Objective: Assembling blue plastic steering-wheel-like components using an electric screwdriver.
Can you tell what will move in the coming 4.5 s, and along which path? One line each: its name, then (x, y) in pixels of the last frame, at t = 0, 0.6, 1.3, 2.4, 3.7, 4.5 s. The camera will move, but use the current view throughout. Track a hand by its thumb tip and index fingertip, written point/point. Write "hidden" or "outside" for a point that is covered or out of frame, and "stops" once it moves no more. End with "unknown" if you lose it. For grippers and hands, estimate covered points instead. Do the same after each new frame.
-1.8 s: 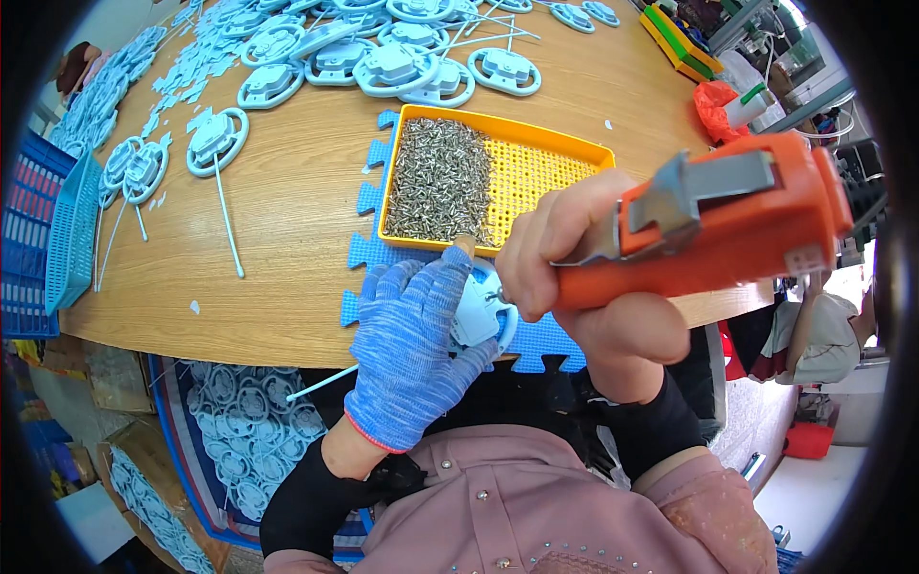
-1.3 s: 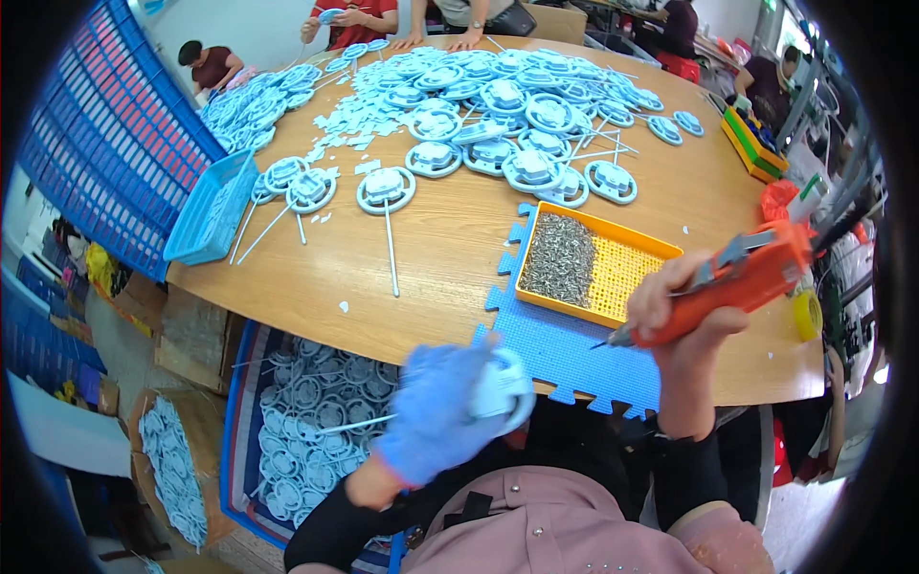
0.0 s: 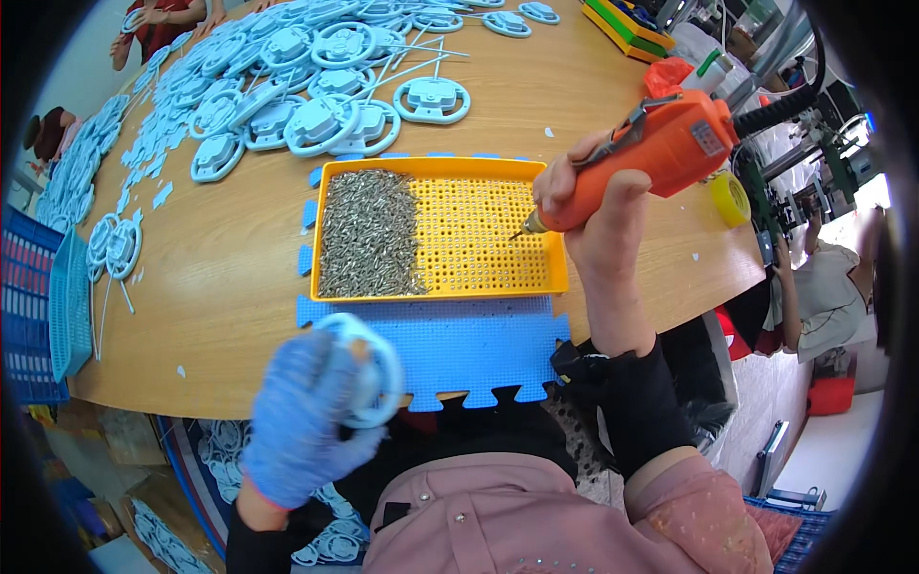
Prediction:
orange electric screwdriver: (639, 161) (514, 288) (612, 253) (678, 165) (667, 177) (645, 162)
light blue plastic steering wheel: (355, 370) (389, 368) (299, 451) hidden hidden hidden
light blue plastic steering wheel: (258, 103) (258, 103) (258, 103) (211, 174) (416, 356) (415, 360)
left hand: (361, 421)/(353, 332) (429, 381)/(379, 301) (347, 432)/(302, 365) (240, 181)/(219, 144) (364, 385)/(355, 320) (444, 406)/(386, 327)
right hand: (649, 190)/(574, 149) (542, 441)/(410, 283) (680, 333)/(506, 240) (720, 208)/(640, 147) (682, 221)/(592, 163) (658, 200)/(571, 147)

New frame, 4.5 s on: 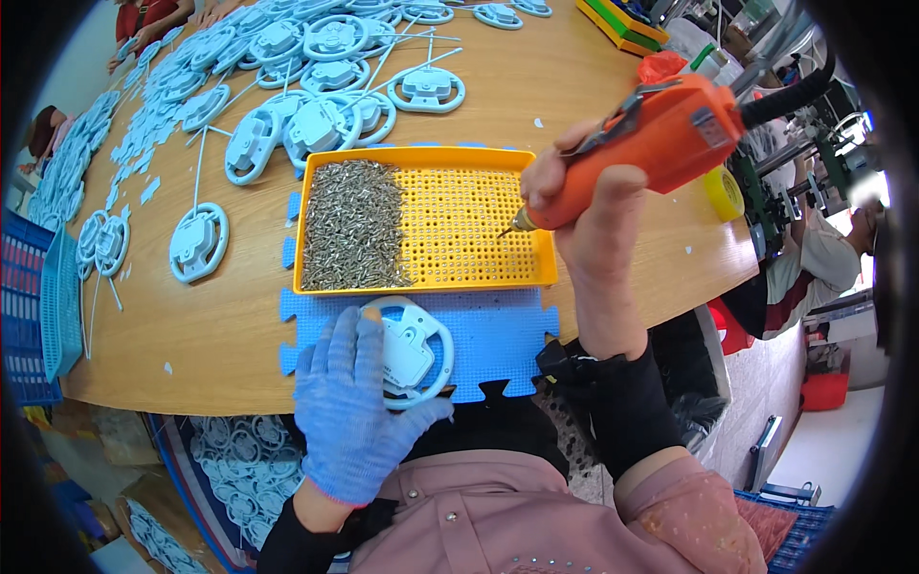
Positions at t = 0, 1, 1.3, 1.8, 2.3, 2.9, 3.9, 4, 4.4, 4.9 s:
orange electric screwdriver: (639, 151) (504, 284) (532, 361) (687, 386) (730, 434) (631, 348) (488, 265) (614, 270) (674, 148) (589, 87)
light blue plastic steering wheel: (402, 353) (386, 347) (382, 352) (364, 369) (363, 379) (375, 375) (373, 380) (298, 445) hidden hidden
light blue plastic steering wheel: (198, 241) (198, 241) (198, 241) (198, 241) (198, 241) (198, 241) (198, 241) (198, 241) (198, 241) (207, 283)
left hand: (433, 400)/(373, 319) (434, 366)/(403, 317) (430, 375)/(419, 349) (449, 405)/(435, 378) (459, 421)/(450, 393) (437, 386)/(369, 307) (427, 377)/(392, 334) (366, 422)/(330, 385) (220, 324)/(183, 267) (248, 304)/(205, 255)
right hand: (652, 188)/(564, 136) (611, 424)/(425, 277) (606, 502)/(449, 327) (775, 453)/(607, 366) (785, 489)/(670, 421) (676, 500)/(490, 298) (482, 348)/(409, 273) (631, 369)/(516, 262) (645, 143)/(636, 128) (565, 79)/(552, 82)

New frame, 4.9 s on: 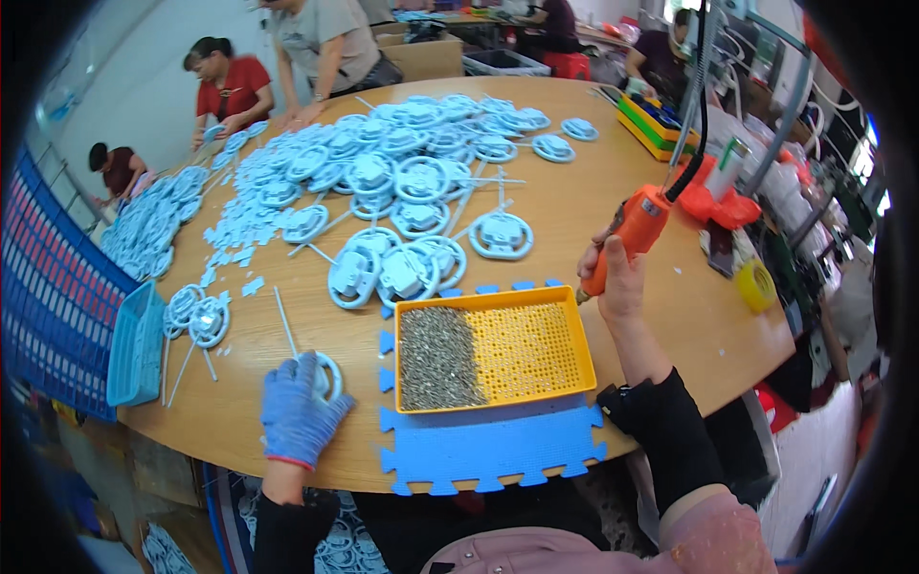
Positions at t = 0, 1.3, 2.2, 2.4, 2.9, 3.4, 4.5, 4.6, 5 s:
orange electric screwdriver: (626, 238) (606, 259) (546, 421) (546, 430) (646, 301) (625, 266) (629, 281) (615, 336) (479, 444)
light blue plastic steering wheel: (312, 380) (347, 455) (463, 447) (463, 447) (330, 522) hidden hidden hidden hidden
light blue plastic steering wheel: (408, 276) (408, 276) (408, 276) (408, 276) (408, 276) (389, 277) (467, 459) (467, 462) (468, 468)
left hand: (347, 403)/(312, 358) (361, 475)/(334, 427) (496, 464)/(462, 424) (499, 463)/(464, 423) (363, 535)/(322, 490) (398, 296)/(382, 253) (478, 495)/(482, 441) (480, 488)/(466, 434) (484, 480)/(454, 413)
right hand: (607, 237)/(598, 234) (594, 280)/(560, 265) (532, 492)/(488, 419) (506, 499)/(485, 436) (675, 326)/(608, 293) (635, 286)/(585, 266) (669, 297)/(583, 263) (689, 352)/(569, 307) (467, 512)/(430, 448)

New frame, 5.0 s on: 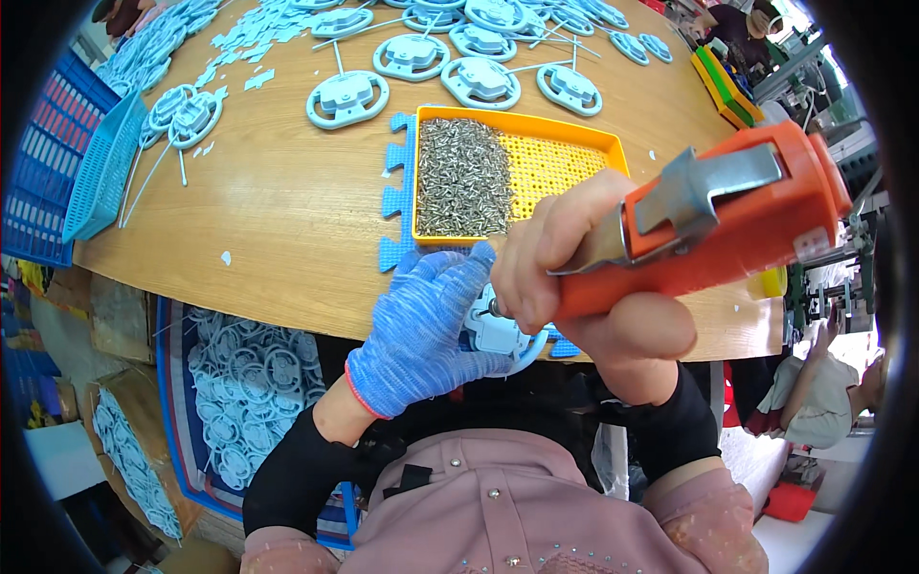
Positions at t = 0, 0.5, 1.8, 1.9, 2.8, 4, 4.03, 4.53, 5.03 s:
orange electric screwdriver: (689, 232) (653, 220) (710, 125) (710, 126) (629, 322) (796, 201) (795, 200) (753, 155) (716, 132)
light blue plastic steering wheel: (346, 99) (346, 99) (313, 202) (317, 245) (444, 309) hidden hidden hidden hidden
light blue plastic steering wheel: (497, 13) (497, 13) (497, 13) (497, 13) hidden (506, 14) (508, 16) (360, 73) (427, 333)
left hand: (508, 349)/(496, 250) (524, 346)/(512, 268) (304, 231)/(309, 173) (309, 285)/(305, 217) (474, 340)/(441, 288) (521, 39)/(518, 12) (518, 35)/(515, 11) (327, 70)/(342, 80) (396, 368)/(401, 355)
right hand: (683, 353)/(534, 256) (610, 325)/(493, 259) (709, 130)/(657, 116) (707, 128)/(655, 114) (608, 476)/(491, 299) (803, 227)/(764, 183) (801, 226)/(761, 184) (741, 163)/(693, 128) (717, 138)/(659, 117)

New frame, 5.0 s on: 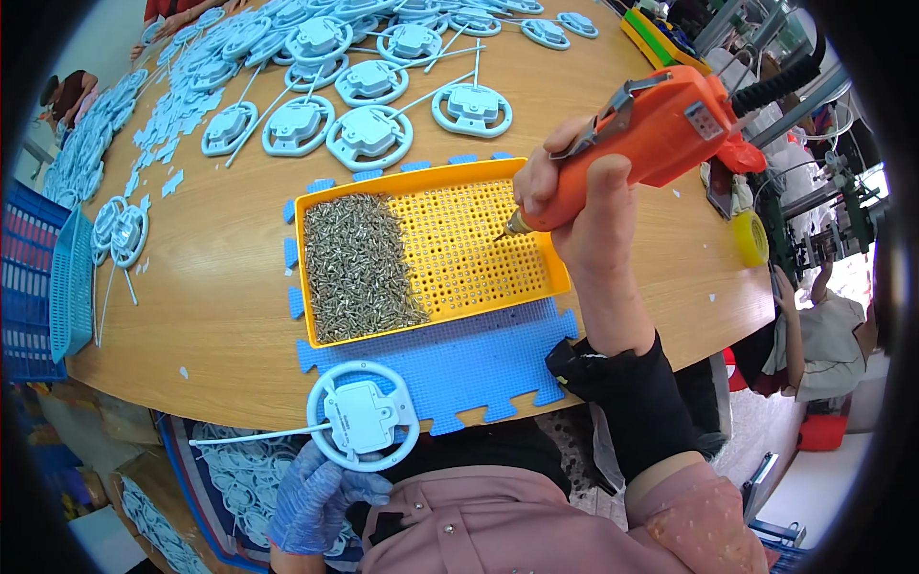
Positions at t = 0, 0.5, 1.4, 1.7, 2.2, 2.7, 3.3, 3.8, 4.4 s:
orange electric screwdriver: (632, 146) (650, 158) hidden outside (489, 496) (449, 420) (781, 363) (681, 215) (686, 191)
light blue plastic steering wheel: (362, 416) (362, 419) (321, 449) (326, 451) (354, 437) (352, 430) (260, 563) hidden hidden
left hand: (332, 461)/(347, 437) (367, 451)/(328, 388) (411, 435)/(390, 417) (419, 427)/(382, 384) (421, 411)/(375, 357) (420, 411)/(380, 360) (308, 516)/(269, 481) outside unknown
right hand: (627, 166)/(555, 140) (653, 179)/(565, 135) outside/(389, 491) outside/(405, 458) (497, 564)/(389, 369) (380, 511)/(370, 368) (716, 367)/(653, 254) (620, 208)/(628, 178) (614, 182)/(630, 146)

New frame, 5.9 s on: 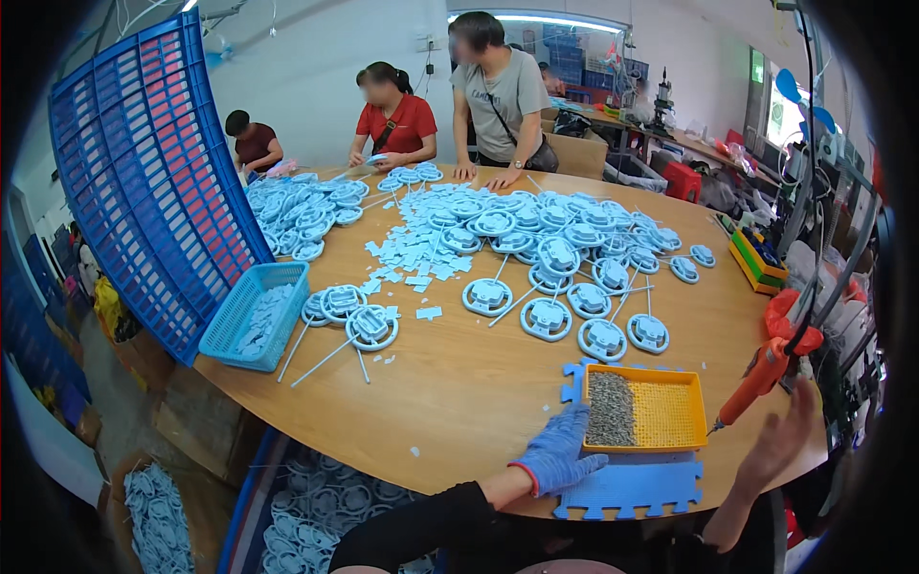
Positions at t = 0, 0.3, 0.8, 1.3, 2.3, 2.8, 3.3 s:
pile of light blue plastic steering wheels: (553, 230) (553, 230) (553, 230) (553, 237) (540, 303) (555, 319) (544, 326)
light blue plastic steering wheel: hidden hidden (532, 215) (532, 215) (532, 215) (525, 205) (521, 239)
light blue plastic steering wheel: (702, 255) (702, 255) (702, 255) (702, 255) (702, 255) (701, 262) (639, 268)
left hand: (597, 457)/(580, 406) (567, 433)/(556, 386) (490, 398)/(497, 393) (521, 217)/(514, 199) (528, 237)/(524, 226) (546, 211)/(542, 193) (542, 232)/(539, 219)
right hand: (770, 408)/(800, 381) (551, 269)/(568, 228) (566, 150)/(576, 155) (614, 205)/(627, 200) (583, 245)/(589, 228) (684, 251)/(697, 244) (610, 265)/(617, 255)

